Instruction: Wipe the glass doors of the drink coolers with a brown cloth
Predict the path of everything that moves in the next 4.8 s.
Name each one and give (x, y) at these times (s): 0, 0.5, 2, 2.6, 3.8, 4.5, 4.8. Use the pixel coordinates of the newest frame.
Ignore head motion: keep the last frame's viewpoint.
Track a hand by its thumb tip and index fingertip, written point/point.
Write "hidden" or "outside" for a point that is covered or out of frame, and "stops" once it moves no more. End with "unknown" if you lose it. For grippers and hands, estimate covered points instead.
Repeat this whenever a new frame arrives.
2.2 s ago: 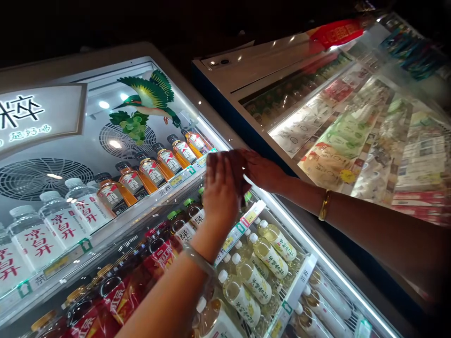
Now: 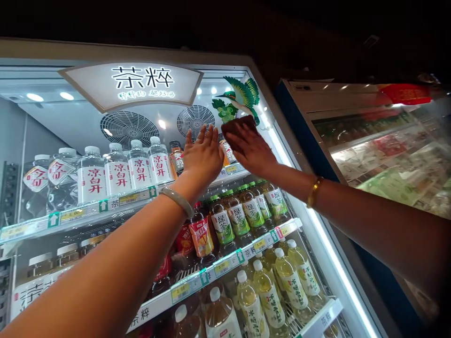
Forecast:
brown cloth: (238, 129) (224, 131) (163, 156) (115, 163) outside outside outside
left hand: (222, 148)/(217, 129) (212, 155)/(211, 135) (151, 184)/(148, 157) (74, 204)/(76, 170) outside outside outside
right hand: (236, 152)/(231, 135) (222, 154)/(218, 135) (168, 180)/(153, 157) (118, 190)/(103, 165) outside outside outside

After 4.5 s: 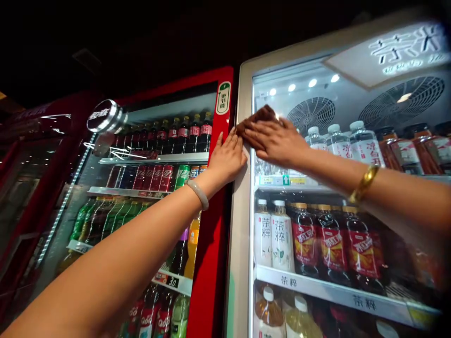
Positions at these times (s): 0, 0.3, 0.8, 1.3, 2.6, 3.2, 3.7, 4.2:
brown cloth: (256, 123) (256, 165) (259, 224) (258, 291) outside outside outside outside
left hand: (244, 152)/(241, 137) (241, 183)/(239, 171) (241, 235)/(243, 207) (235, 334)/(244, 283) outside outside outside outside
right hand: (253, 151)/(244, 130) (252, 187)/(239, 167) (251, 252)/(234, 223) (242, 320)/(237, 282) outside outside outside outside

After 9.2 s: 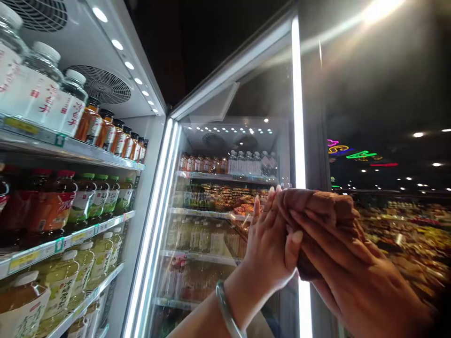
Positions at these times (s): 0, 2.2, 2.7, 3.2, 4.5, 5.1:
brown cloth: (316, 216) (281, 88) hidden hidden (230, 127) (216, 134)
left hand: (298, 227)/(289, 191) (247, 122)/(248, 104) (248, 124)/(253, 105) (246, 131)/(253, 112) (218, 145)/(224, 130) (213, 148)/(217, 134)
right hand: (309, 251)/(286, 223) (281, 104)/(281, 115) unknown

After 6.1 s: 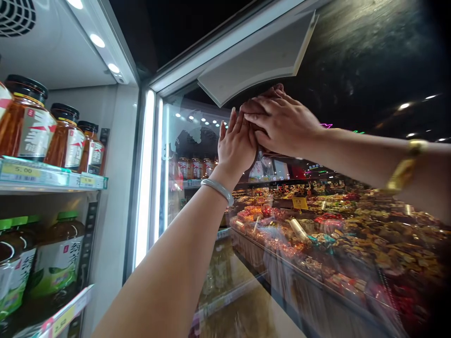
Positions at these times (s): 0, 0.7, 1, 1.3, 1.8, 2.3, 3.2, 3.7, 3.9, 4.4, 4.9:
brown cloth: (268, 108) (251, 110) (259, 127) (230, 128) (225, 136) (211, 148) (200, 157) (192, 173) (192, 205) (216, 219) (255, 240)
left hand: (248, 132)/(249, 113) (231, 139)/(235, 118) (223, 143)/(229, 123) (216, 146)/(218, 127) (206, 154)/(210, 135) (193, 161)/(196, 143) (185, 183)/(186, 164) (179, 200)/(180, 181) (180, 202)/(179, 182) (193, 221)/(188, 198) (224, 252)/(215, 225)
right hand: (256, 126)/(245, 111) (237, 127)/(232, 113) (241, 136)/(230, 123) (220, 146)/(210, 128) (213, 152)/(205, 135) (196, 162)/(190, 145) (187, 179)/(181, 156) (180, 206)/(173, 179) (183, 227)/(178, 203) (206, 247)/(197, 221) (239, 271)/(230, 244)

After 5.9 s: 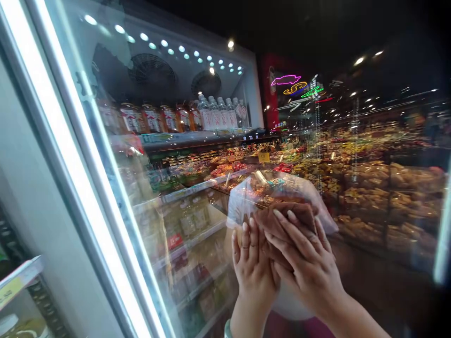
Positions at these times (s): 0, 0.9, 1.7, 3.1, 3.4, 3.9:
brown cloth: (285, 225) (385, 259) (432, 294) (334, 310) (291, 285) (268, 293)
left hand: (271, 256)/(264, 230) (358, 289)/(349, 257) (394, 325)/(386, 287) (287, 310)/(284, 281) (275, 309)/(270, 280) (248, 301)/(243, 276)
right hand: (285, 253)/(272, 234) (374, 288)/(369, 266) (405, 321)/(413, 300) (325, 327)/(312, 310) (291, 312)/(279, 296) (269, 315)/(252, 298)

